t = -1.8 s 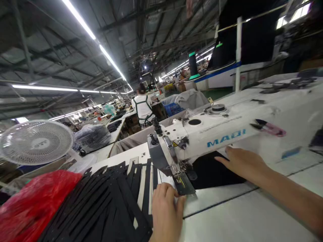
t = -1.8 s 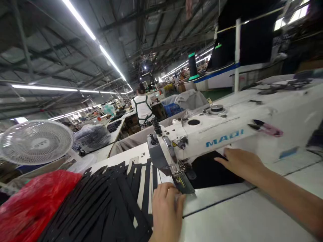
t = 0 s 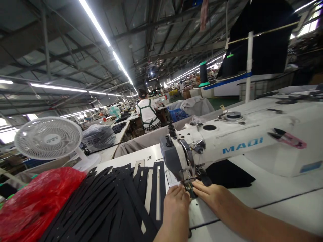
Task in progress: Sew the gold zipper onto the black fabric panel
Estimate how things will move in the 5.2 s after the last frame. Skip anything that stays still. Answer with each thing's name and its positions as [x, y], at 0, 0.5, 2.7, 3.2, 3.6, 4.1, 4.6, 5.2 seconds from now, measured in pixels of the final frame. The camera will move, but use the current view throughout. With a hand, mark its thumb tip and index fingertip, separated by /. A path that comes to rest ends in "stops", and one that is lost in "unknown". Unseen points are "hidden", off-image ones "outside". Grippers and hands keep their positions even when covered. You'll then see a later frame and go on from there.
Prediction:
black fabric panel with gold zipper: [222, 175] [222, 175] hidden hidden [246, 209] outside outside outside
right hand: [194, 199]/[190, 191] [198, 187]/[189, 193] unknown

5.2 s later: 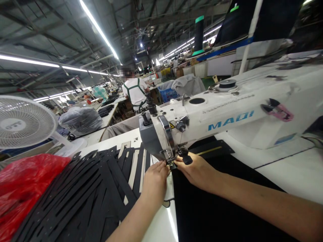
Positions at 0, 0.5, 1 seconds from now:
black fabric panel with gold zipper: [220, 207] [216, 200] [242, 203]
left hand: [168, 169]/[172, 169] [167, 172]/[172, 173] [172, 218]/[187, 197]
right hand: [179, 165]/[175, 170] [179, 167]/[173, 169] [204, 203]/[196, 208]

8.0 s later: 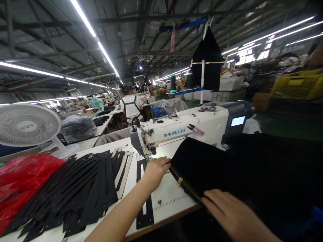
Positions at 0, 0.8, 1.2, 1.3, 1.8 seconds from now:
black fabric panel with gold zipper: [209, 171] [198, 188] [196, 187] [196, 187] [193, 186]
left hand: [168, 168]/[174, 167] [175, 202]/[164, 163] stops
right hand: [215, 225]/[206, 209] [195, 152]/[200, 158] [202, 161]/[207, 155] [203, 160]/[206, 155] [193, 182]/[191, 165]

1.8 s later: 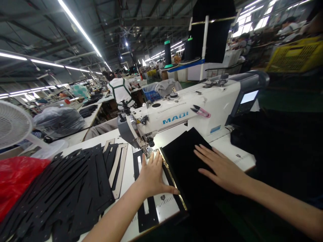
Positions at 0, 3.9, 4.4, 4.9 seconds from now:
black fabric panel with gold zipper: [198, 175] [191, 166] [188, 162] [185, 158]
left hand: [181, 195]/[163, 154] [139, 184]/[145, 180] unknown
right hand: [197, 170]/[193, 152] [161, 168]/[156, 157] unknown

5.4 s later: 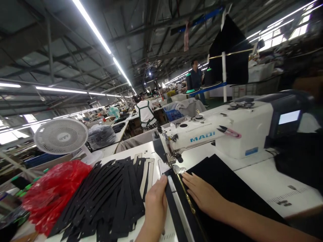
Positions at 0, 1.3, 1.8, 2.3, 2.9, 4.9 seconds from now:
black fabric panel with gold zipper: [222, 198] [217, 177] [219, 180] [220, 183] [205, 174] [210, 179]
black slotted zipper trim strip: [177, 207] [182, 181] [183, 179] [184, 184] [182, 182] [182, 185]
right hand: [187, 189]/[179, 180] [182, 180]/[176, 170] [182, 179]/[178, 170] [183, 187]/[178, 173] [181, 182]/[172, 171] unknown

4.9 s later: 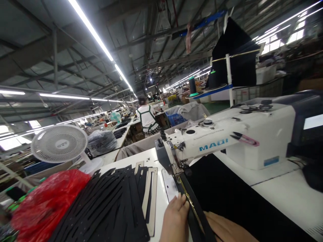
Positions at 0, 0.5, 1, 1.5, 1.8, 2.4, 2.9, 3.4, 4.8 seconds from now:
black fabric panel with gold zipper: [227, 198] [229, 195] [220, 186] [221, 187] [218, 191] [222, 193] [223, 192] [213, 177] [209, 168]
black slotted zipper trim strip: [192, 205] [191, 200] [186, 190] [188, 195] [191, 197] [189, 197] [187, 192] [183, 182] [181, 175]
left hand: [184, 210]/[192, 202] [183, 206]/[190, 200] [181, 198]/[185, 192] [188, 215]/[196, 202] [194, 226]/[199, 211] [182, 214]/[190, 203] [192, 215]/[197, 210] [182, 194]/[188, 192] [179, 187]/[183, 186]

